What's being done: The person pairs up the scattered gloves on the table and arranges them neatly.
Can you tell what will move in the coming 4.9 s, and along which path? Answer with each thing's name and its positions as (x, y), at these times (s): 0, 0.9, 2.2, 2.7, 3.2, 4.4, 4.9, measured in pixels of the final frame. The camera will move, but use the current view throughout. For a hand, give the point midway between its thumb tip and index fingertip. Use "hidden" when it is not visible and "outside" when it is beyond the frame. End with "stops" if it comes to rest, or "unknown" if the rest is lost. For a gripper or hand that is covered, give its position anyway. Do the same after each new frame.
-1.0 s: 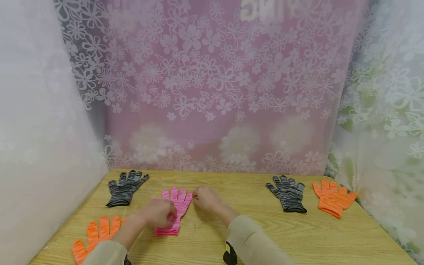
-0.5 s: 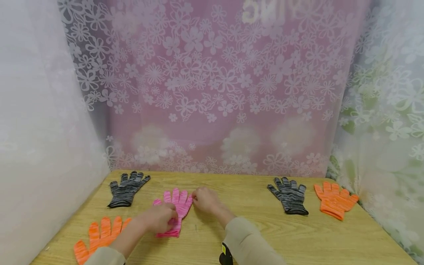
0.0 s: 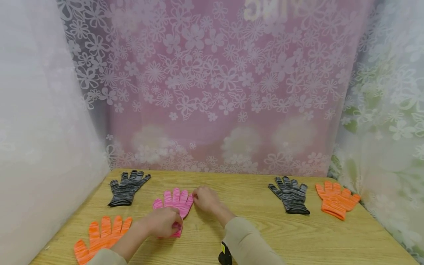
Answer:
left hand: (184, 228) (184, 228) (184, 204) (189, 191) (189, 192) (188, 193) (188, 195)

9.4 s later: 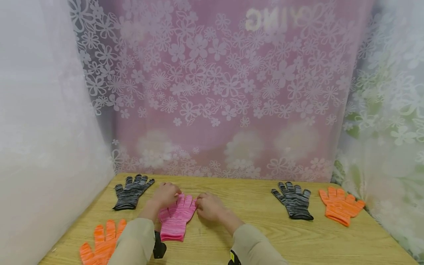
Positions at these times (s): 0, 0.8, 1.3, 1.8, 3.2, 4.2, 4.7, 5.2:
left hand: (186, 195) (186, 199) (177, 202) (178, 202) (167, 205) (162, 205) (165, 206) (168, 211)
right hand: (202, 207) (201, 208) (201, 207) (201, 207) (183, 220) stops

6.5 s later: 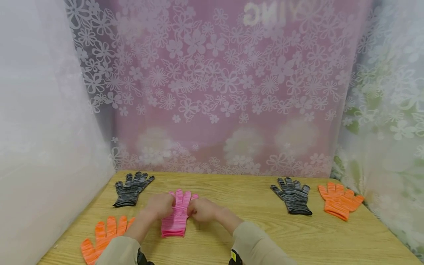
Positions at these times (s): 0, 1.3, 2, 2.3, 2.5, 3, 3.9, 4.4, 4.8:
black and grey knit glove: (295, 197) (295, 197) (295, 197) (292, 195) (292, 196) (292, 200) (267, 184) (239, 191) (229, 205)
left hand: (176, 209) (179, 215) (179, 215) (179, 215) (179, 215) (179, 214) (172, 202) (144, 189) unknown
right hand: (195, 215) (268, 187) (296, 201) (295, 203) (295, 204) (295, 201) (273, 178) (246, 185) (236, 198)

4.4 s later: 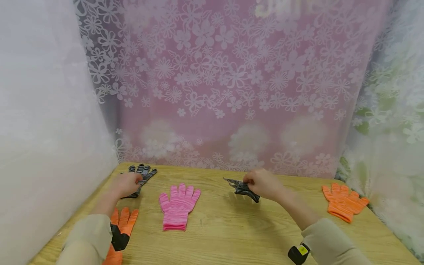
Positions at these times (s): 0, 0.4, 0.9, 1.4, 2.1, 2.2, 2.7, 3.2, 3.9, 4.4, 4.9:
black and grey knit glove: (244, 189) (233, 203) (234, 205) (232, 203) (230, 204) (229, 205) (229, 207) (229, 210) (232, 212) stops
black and grey knit glove: (137, 180) (137, 180) (136, 179) (140, 175) (155, 174) (160, 172) (187, 170) (201, 178) (218, 182) (233, 200) (234, 206)
right hand: (251, 183) (239, 196) (239, 199) (240, 197) (238, 202) (237, 204) (232, 212) (232, 220) (244, 232) (245, 236) (248, 237)

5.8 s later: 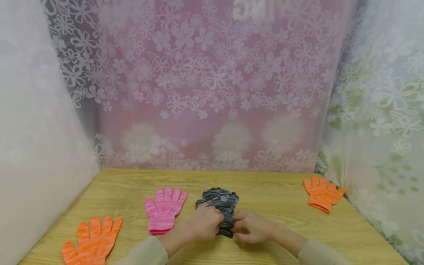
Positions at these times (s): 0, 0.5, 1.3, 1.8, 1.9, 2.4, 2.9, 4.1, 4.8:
left hand: (221, 226) (221, 230) (219, 230) (215, 224) (215, 224) (212, 228) (211, 229) (224, 235) (224, 236)
right hand: (237, 234) (238, 233) (230, 231) (231, 231) (231, 232) (231, 230) (231, 233) (237, 212) (240, 211)

